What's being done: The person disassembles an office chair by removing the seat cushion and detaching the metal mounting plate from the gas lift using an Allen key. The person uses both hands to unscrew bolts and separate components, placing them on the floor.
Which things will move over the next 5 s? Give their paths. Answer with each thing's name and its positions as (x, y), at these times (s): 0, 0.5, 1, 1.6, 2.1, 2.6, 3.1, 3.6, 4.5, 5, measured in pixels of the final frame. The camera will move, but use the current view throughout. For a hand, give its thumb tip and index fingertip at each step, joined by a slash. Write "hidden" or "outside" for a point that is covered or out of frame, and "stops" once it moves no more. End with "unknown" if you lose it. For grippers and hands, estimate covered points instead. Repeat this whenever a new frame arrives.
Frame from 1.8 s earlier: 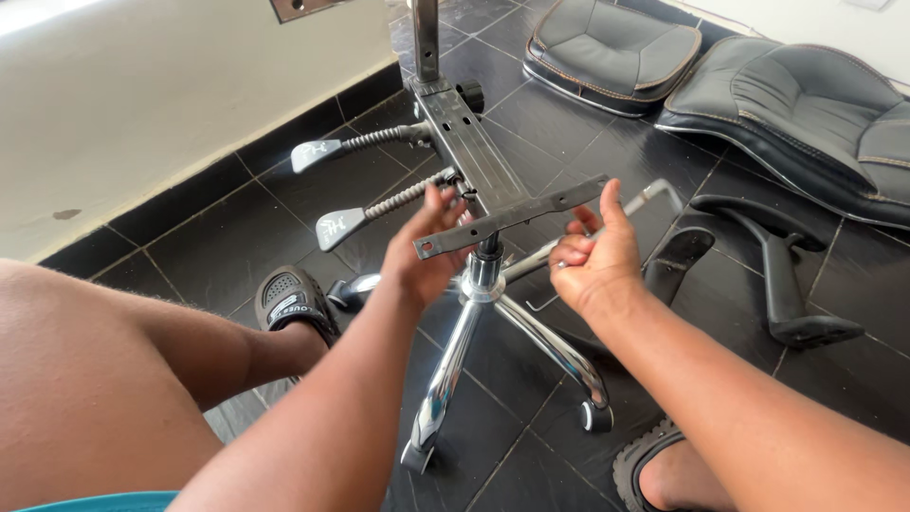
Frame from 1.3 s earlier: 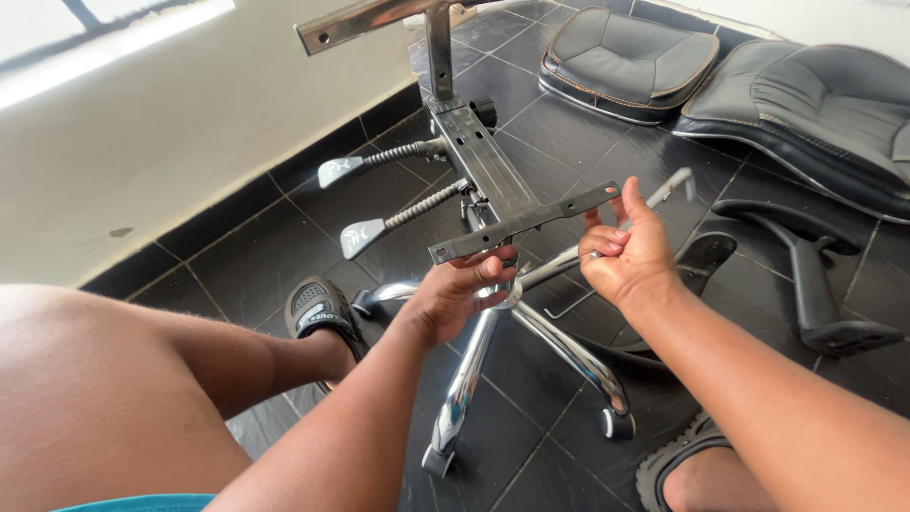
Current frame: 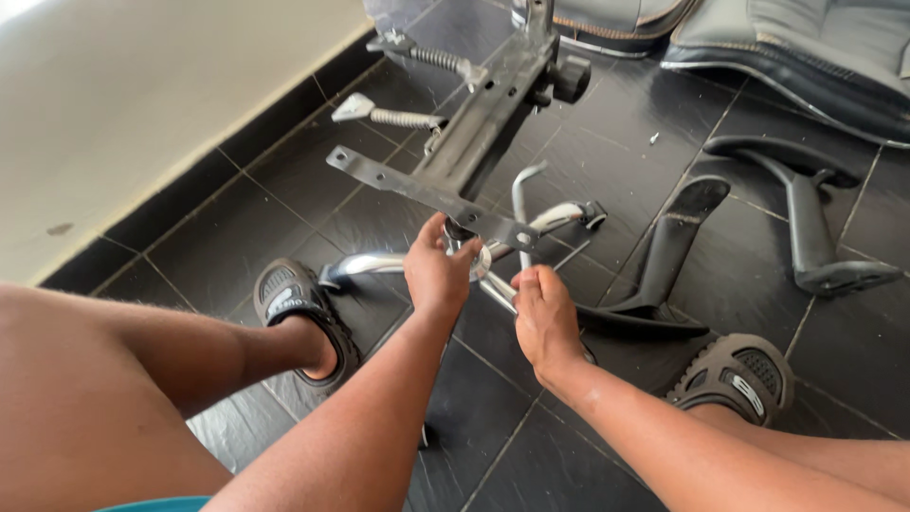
office chair frame with metal mounting plate and chrome wheeled base: (462, 225) (463, 227) (461, 231) (471, 226) (465, 221) (464, 220) (460, 219) (450, 208) (458, 213) (462, 213)
silver L-shaped wrench: (520, 213) (521, 213) (524, 203) (522, 192) (553, 195) (574, 172) (616, 136) (617, 119) (599, 118) (593, 136)
left hand: (480, 244)/(444, 216) (475, 234)/(427, 230) (467, 240)/(453, 246) (478, 238)/(454, 214) (434, 217)/(430, 187) (337, 160)/(373, 161) (364, 189)/(385, 186) (347, 176)/(357, 177) (367, 175)/(393, 215) (369, 168)/(389, 193)
right hand: (529, 266)/(515, 283) (531, 272)/(518, 285) (530, 258)/(518, 273) (534, 244)/(521, 260) (559, 208)/(541, 236) (540, 218)/(556, 208) (573, 167)/(595, 167) (608, 149)/(596, 181) (567, 161)/(577, 164) (566, 164)/(572, 165)

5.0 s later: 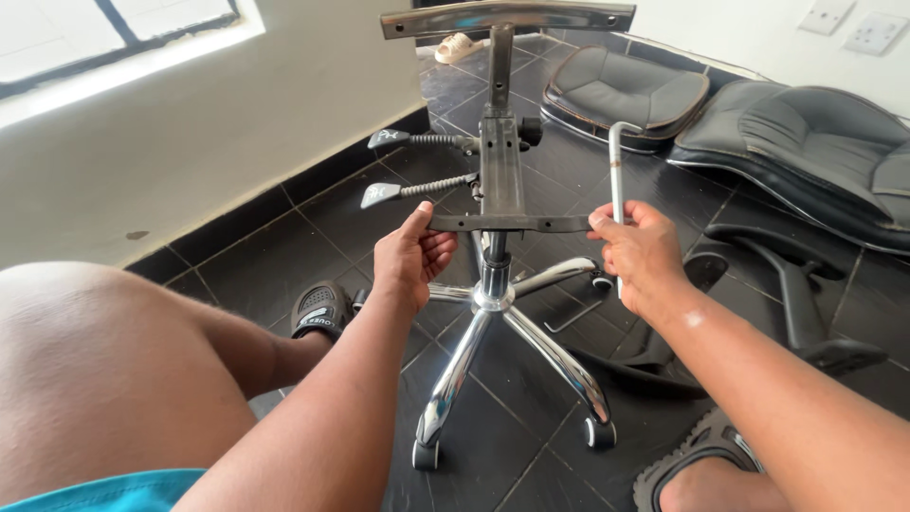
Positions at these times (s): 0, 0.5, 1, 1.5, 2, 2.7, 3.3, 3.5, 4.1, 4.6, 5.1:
silver L-shaped wrench: (617, 192) (621, 186) (621, 199) (601, 247) (546, 244) (539, 251) (558, 261) (538, 264) (541, 256) (552, 291) (564, 292)
left hand: (425, 201)/(438, 224) (424, 199)/(431, 196) (421, 217)/(447, 242) (447, 242)/(468, 251) (496, 267)/(496, 254) (491, 268)/(499, 261) (486, 265)/(493, 264) (495, 269)/(501, 262) (496, 260)/(505, 261) (489, 273)/(495, 258) (485, 322)/(466, 318)
right hand: (593, 212)/(598, 214) (598, 208)/(599, 215) (597, 211)/(600, 229) (593, 259)/(584, 258) (554, 279)/(546, 283) (559, 280)/(554, 275) (564, 290)/(560, 282) (545, 285)/(542, 287) (545, 280)/(542, 263) (555, 319)/(551, 312) (567, 326)/(572, 312)

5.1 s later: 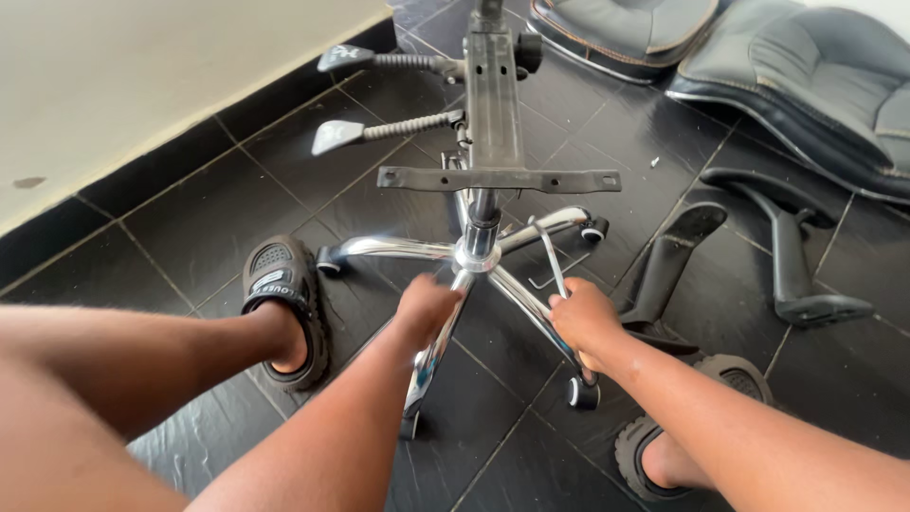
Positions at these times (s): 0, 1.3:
office chair frame with metal mounting plate and chrome wheeled base: (483, 208) (531, 140)
silver L-shaped wrench: (553, 260) (576, 244)
left hand: (463, 288)/(441, 281) (449, 212)/(449, 227)
right hand: (555, 299)/(560, 282) (570, 270)/(577, 247)

